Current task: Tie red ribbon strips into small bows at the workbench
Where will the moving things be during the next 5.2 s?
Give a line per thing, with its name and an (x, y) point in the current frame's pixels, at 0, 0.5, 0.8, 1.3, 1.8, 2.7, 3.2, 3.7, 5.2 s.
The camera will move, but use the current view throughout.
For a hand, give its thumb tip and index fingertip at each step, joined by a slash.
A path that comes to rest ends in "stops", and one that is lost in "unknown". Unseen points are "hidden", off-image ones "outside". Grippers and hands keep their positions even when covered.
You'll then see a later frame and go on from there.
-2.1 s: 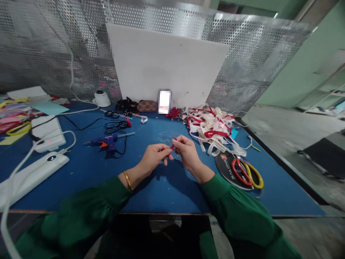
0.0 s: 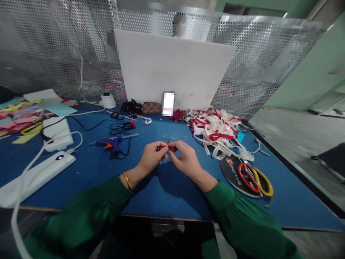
right hand: (172, 152)/(168, 149) (174, 150)/(169, 151) (173, 152)/(171, 151) (173, 150)/(169, 151) (173, 151)/(171, 152) (172, 149)/(174, 150) (172, 150)/(173, 152) (173, 147)/(172, 149) (176, 144)/(178, 147)

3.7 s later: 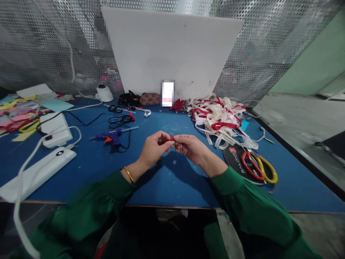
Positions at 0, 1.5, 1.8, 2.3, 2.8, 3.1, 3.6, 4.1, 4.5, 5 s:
left hand: (175, 142)/(170, 141) (170, 140)/(168, 145) (170, 140)/(167, 145) (169, 134)/(170, 143) (174, 142)/(174, 142) (171, 137)/(171, 141) (166, 137)/(164, 139) (171, 139)/(169, 141) stops
right hand: (174, 139)/(173, 140) (176, 135)/(179, 138) (176, 135)/(178, 138) (172, 139)/(171, 140) (176, 134)/(178, 139) (176, 134)/(179, 140) (174, 136)/(178, 140) (174, 135)/(175, 139) (171, 138)/(172, 141) (168, 149)/(168, 154)

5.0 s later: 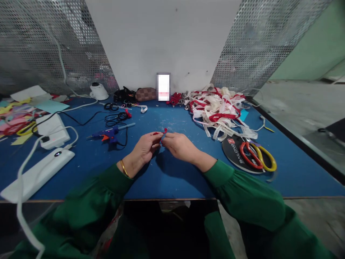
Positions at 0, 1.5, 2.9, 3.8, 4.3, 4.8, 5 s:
left hand: (165, 135)/(162, 135) (164, 130)/(164, 136) (165, 134)/(169, 126) (163, 134)/(166, 126) (167, 133)/(164, 133) (169, 135)/(167, 135) (169, 135)/(167, 136)
right hand: (165, 144)/(165, 150) (164, 139)/(166, 145) (167, 132)/(168, 138) (165, 138)/(169, 142) (168, 131)/(169, 135) stops

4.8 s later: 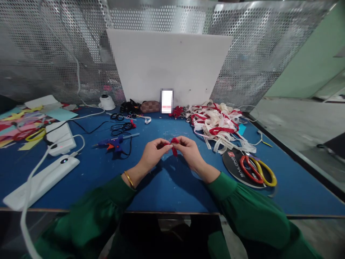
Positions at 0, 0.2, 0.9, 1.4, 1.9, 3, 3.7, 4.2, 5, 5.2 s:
red ribbon strip: (175, 145) (174, 146) (172, 146) (170, 148) (168, 145) (170, 147) (166, 142) (168, 146) (165, 147) (166, 148)
left hand: (173, 146)/(171, 146) (173, 146)/(171, 147) (171, 142)/(168, 144) (171, 144)/(170, 145) (169, 142)/(167, 143) (170, 141)/(168, 142) (166, 139)/(165, 140) (170, 142)/(170, 143) (167, 141)/(166, 142) (168, 141)/(167, 142)
right hand: (172, 144)/(174, 146) (172, 144)/(174, 146) (169, 145)/(170, 149) (166, 148)/(169, 156) (170, 144)/(171, 145) (175, 141)/(177, 145) (176, 139)/(175, 142) (174, 141)/(174, 144) (170, 145)/(173, 149) (170, 145)/(172, 147)

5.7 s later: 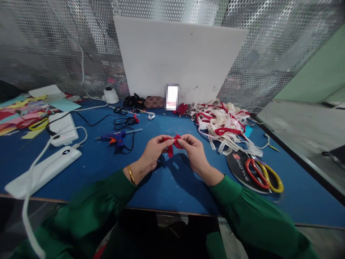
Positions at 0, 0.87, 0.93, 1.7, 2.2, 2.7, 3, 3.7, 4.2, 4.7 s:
left hand: (175, 139)/(173, 140) (176, 142)/(176, 143) (177, 143)/(176, 145) (177, 144)/(178, 146) (175, 140)/(174, 142) (178, 143)/(174, 147) (177, 142)/(174, 146) (174, 139)/(173, 142) (178, 143)/(174, 148) (174, 138)/(172, 143)
right hand: (178, 140)/(180, 142) (178, 140)/(177, 141) (177, 141)/(177, 142) (180, 138)/(180, 142) (180, 137)/(178, 140) (178, 141)/(179, 144) (178, 140)/(179, 144) (178, 140)/(179, 144) (176, 141)/(178, 146) (172, 144)/(174, 150)

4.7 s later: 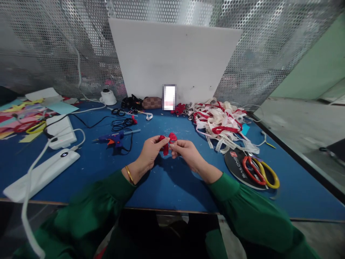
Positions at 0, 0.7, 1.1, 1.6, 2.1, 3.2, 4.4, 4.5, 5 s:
red ribbon strip: (169, 142) (168, 141) (168, 142) (171, 144) (172, 143) (172, 146) (172, 148) stops
left hand: (171, 138)/(169, 142) (172, 138)/(171, 140) (172, 140)/(170, 143) (175, 142)/(174, 145) (171, 139)/(169, 139) (172, 145)/(172, 149) (175, 146)/(174, 150) (175, 146)/(173, 151) (176, 146)/(175, 147)
right hand: (170, 143)/(171, 150) (170, 146)/(175, 156) (169, 147)/(173, 157) (175, 139)/(176, 140) (176, 139)/(176, 143) (175, 142)/(174, 145) (174, 142)/(177, 146) stops

